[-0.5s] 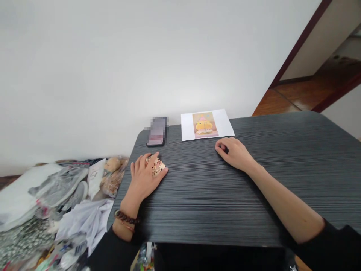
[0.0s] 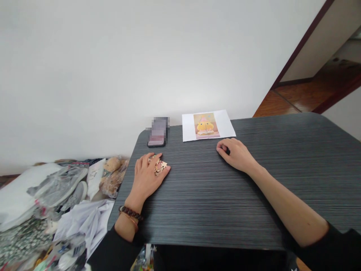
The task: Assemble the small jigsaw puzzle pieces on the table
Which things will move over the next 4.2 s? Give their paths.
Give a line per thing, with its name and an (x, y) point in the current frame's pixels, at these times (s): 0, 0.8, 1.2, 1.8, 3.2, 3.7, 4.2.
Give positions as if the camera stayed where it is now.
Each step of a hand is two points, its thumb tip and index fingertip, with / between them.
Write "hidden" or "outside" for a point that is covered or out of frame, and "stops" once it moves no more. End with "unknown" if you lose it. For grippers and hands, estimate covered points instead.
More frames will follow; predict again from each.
pile of small jigsaw pieces: (159, 165) (167, 162) (177, 158) (175, 159) (201, 154) (206, 154) (204, 155)
left hand: (167, 167)/(161, 155) (174, 162)/(176, 158) (179, 161)/(179, 150) (177, 166)/(170, 149) (204, 158)/(204, 146) (209, 159)/(210, 150) (209, 168)/(206, 145)

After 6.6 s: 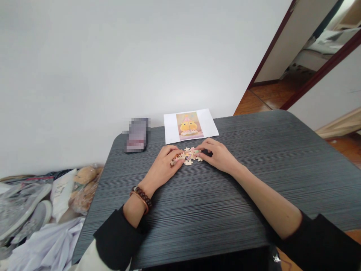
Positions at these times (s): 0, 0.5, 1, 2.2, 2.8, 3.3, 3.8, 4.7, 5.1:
pale green jigsaw piece: hidden hidden (197, 152) (207, 146) (209, 146) (208, 147) (209, 147) (208, 146) hidden
left hand: (182, 159)/(185, 153) (182, 159)/(184, 153) (181, 159)/(183, 152) (197, 158)/(195, 149) (195, 155)/(194, 151) (194, 155)/(195, 152) (195, 155)/(195, 151) (194, 155)/(195, 150) (181, 155)/(184, 149)
right hand: (197, 154)/(195, 152) (199, 152)/(195, 151) (201, 150)/(199, 153) (210, 144)/(207, 146) (214, 138)/(210, 140) (208, 146)/(207, 146) (215, 140)/(209, 141) (210, 146)/(207, 145) (209, 147)/(206, 148)

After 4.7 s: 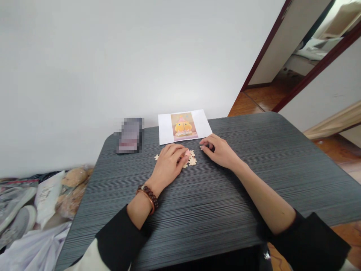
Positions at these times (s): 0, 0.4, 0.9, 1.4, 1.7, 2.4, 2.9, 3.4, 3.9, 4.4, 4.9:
pile of small jigsaw pieces: (190, 158) (183, 159) (184, 160) (183, 161) (185, 161) (187, 164) (185, 166) (186, 167) (185, 168) (183, 171) (184, 172)
pink jigsaw piece: hidden hidden hidden hidden (191, 157) (194, 149) (191, 149) stops
left hand: (188, 156)/(189, 151) (174, 156)/(178, 150) (180, 161)/(183, 156) (177, 162)/(181, 153) (178, 163)/(182, 154) (184, 167)/(188, 159) (181, 163)/(184, 159) (185, 167)/(185, 160) (181, 163)/(182, 163) (178, 161)/(183, 161) (184, 166)/(183, 162)
right hand: (204, 147)/(201, 146) (203, 148)/(200, 149) (190, 157)/(185, 155) (190, 161)/(186, 155) (191, 159)/(188, 160) (197, 149)/(196, 151) (193, 159)/(190, 157) (192, 160)/(192, 161) (197, 159)/(194, 158) (194, 162)/(195, 162) (192, 161)/(189, 157)

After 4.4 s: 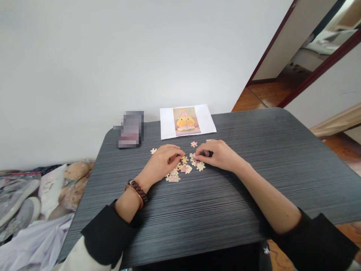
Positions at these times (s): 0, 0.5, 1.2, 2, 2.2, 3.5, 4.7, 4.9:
pile of small jigsaw pieces: (185, 166) (186, 167) (184, 167) (179, 166) (176, 166) (176, 169) (179, 172) (179, 172)
left hand: (180, 156)/(185, 156) (186, 162)/(185, 157) (174, 150)/(179, 149) (181, 157)/(180, 156) (176, 153)/(177, 150) (178, 168)/(180, 162) (179, 163)/(179, 162) (177, 159)/(177, 160)
right hand: (197, 157)/(197, 158) (195, 156)/(191, 153) (196, 154)/(191, 155) (192, 161)/(188, 157) (188, 164)/(186, 159) (190, 159)/(184, 155) (192, 152)/(189, 154) (191, 154)/(188, 151)

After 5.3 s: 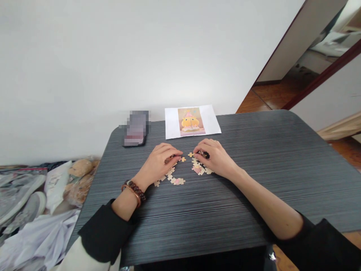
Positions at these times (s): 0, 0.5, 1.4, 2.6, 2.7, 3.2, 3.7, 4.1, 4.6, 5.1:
right hand: (196, 153)/(195, 155) (196, 152)/(193, 152) (198, 155)/(190, 156) (198, 156)/(189, 155) (198, 157)/(188, 156) (194, 161)/(184, 159) (198, 157)/(186, 156) stops

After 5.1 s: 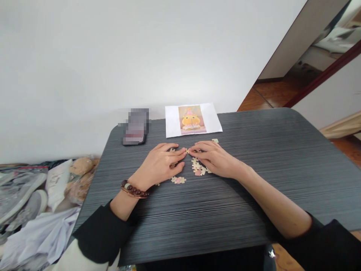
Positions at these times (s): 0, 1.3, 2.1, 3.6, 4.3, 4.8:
pile of small jigsaw pieces: (186, 172) (176, 169) (174, 167) (180, 166) stops
left hand: (183, 162)/(188, 155) (176, 168)/(178, 161) (178, 158)/(179, 151) (178, 159)/(180, 158) (178, 161)/(187, 155) (179, 160)/(186, 154)
right hand: (198, 158)/(186, 156) (191, 168)/(188, 161) (192, 161)/(187, 157) (193, 157)/(185, 149) stops

